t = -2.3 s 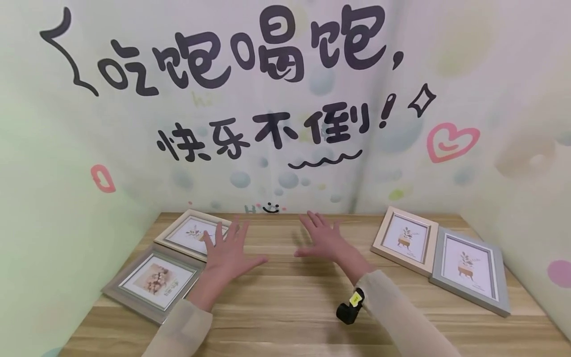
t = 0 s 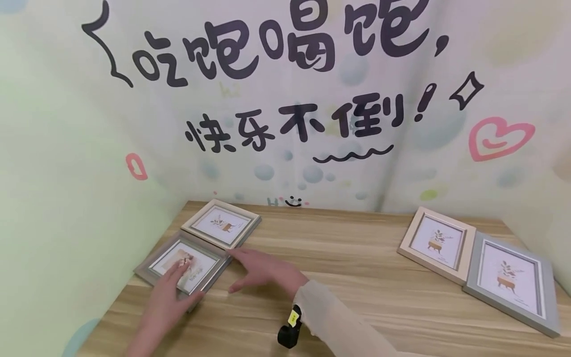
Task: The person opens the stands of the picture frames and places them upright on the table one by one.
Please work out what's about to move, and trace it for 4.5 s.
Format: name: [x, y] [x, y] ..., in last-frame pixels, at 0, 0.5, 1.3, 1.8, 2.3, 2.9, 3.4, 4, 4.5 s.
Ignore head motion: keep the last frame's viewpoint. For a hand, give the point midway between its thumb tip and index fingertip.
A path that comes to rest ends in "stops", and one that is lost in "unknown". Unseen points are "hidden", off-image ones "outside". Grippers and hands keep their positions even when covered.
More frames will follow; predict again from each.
silver picture frame with pink bouquet print: [182, 266] [182, 266] [180, 270] [180, 271] [176, 271] [174, 263] [197, 240] [250, 211] [296, 206]
left hand: [196, 276] [168, 283] [164, 296] [160, 306] [150, 305] [148, 300] [171, 275] [227, 248] [272, 238]
right hand: [226, 268] [224, 269] [227, 263] [223, 265] [215, 268] [217, 263] [239, 249] [287, 228] [324, 227]

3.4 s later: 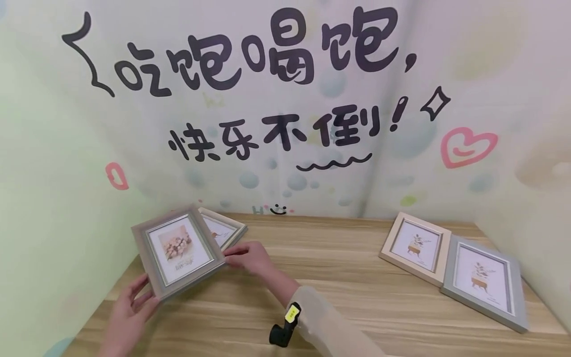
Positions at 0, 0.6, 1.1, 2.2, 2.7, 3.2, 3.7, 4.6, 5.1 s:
silver picture frame with pink bouquet print: [179, 249] [233, 218] [280, 212] [320, 227] [324, 233] [328, 235] [332, 236] [339, 242] [340, 243]
left hand: [152, 285] [211, 255] [255, 245] [297, 251] [300, 257] [307, 259] [310, 263] [319, 272] [324, 279]
right hand: [223, 257] [271, 235] [308, 233] [341, 237] [347, 232] [342, 208] [322, 227] [328, 233] [331, 234]

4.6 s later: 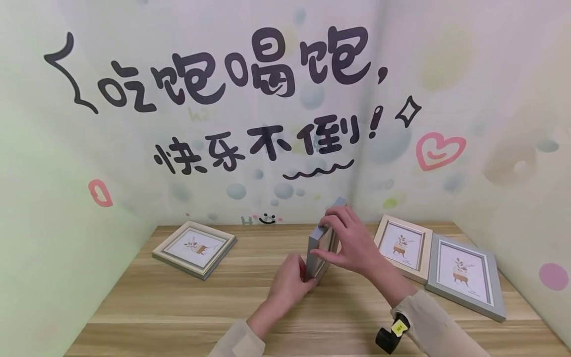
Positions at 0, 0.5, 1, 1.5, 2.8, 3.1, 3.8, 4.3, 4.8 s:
left hand: [308, 276] [313, 282] [318, 253] [323, 249] [313, 255] [315, 278] [320, 290] stops
right hand: [315, 236] [318, 238] [325, 240] [329, 241] [329, 240] [329, 239] [331, 240] [344, 219] [334, 239]

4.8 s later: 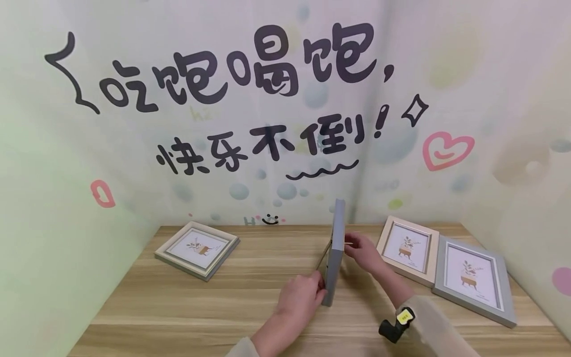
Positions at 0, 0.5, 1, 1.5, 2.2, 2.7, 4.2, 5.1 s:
silver picture frame with pink bouquet print: [335, 253] [336, 249] [338, 237] [334, 227] [321, 220] stops
left hand: [323, 290] [318, 282] [311, 265] [307, 251] [296, 236] [293, 233] [282, 241] [235, 255]
right hand: [338, 240] [347, 238] [356, 232] [356, 230] [343, 233] [340, 234] [335, 241] [269, 252]

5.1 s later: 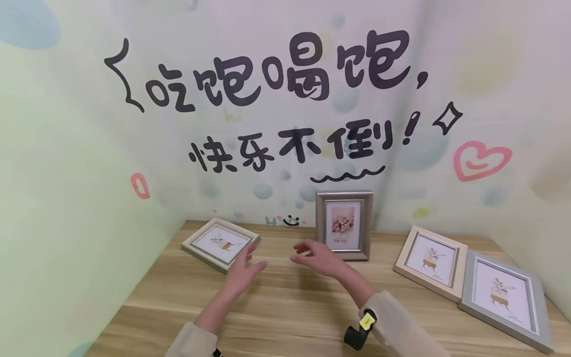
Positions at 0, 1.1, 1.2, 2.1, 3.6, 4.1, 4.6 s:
cream picture frame with potted plant print: [221, 243] [221, 243] [221, 243] [220, 247] [242, 234] [266, 235] [288, 243]
left hand: [259, 252] [228, 266] [227, 268] [214, 277] [213, 265] [238, 259] [262, 266]
right hand: [292, 252] [257, 240] [257, 242] [255, 244] [268, 251] [292, 255] [316, 262]

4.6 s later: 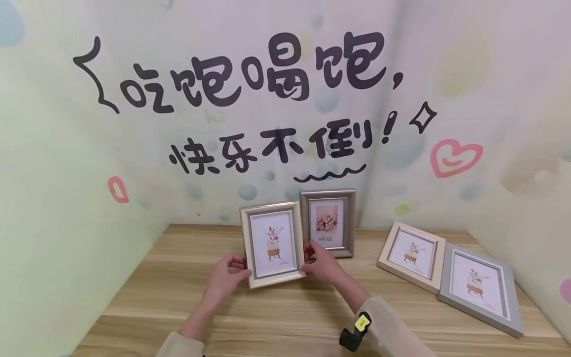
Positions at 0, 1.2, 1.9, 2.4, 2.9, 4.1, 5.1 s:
cream picture frame with potted plant print: [273, 244] [273, 253] [279, 257] [288, 261] [297, 263] [303, 263] [304, 263]
left hand: [247, 268] [248, 278] [264, 291] [278, 301] [286, 268] [293, 262] [293, 304]
right hand: [301, 262] [268, 234] [266, 244] [279, 252] [296, 254] [305, 255] [305, 254]

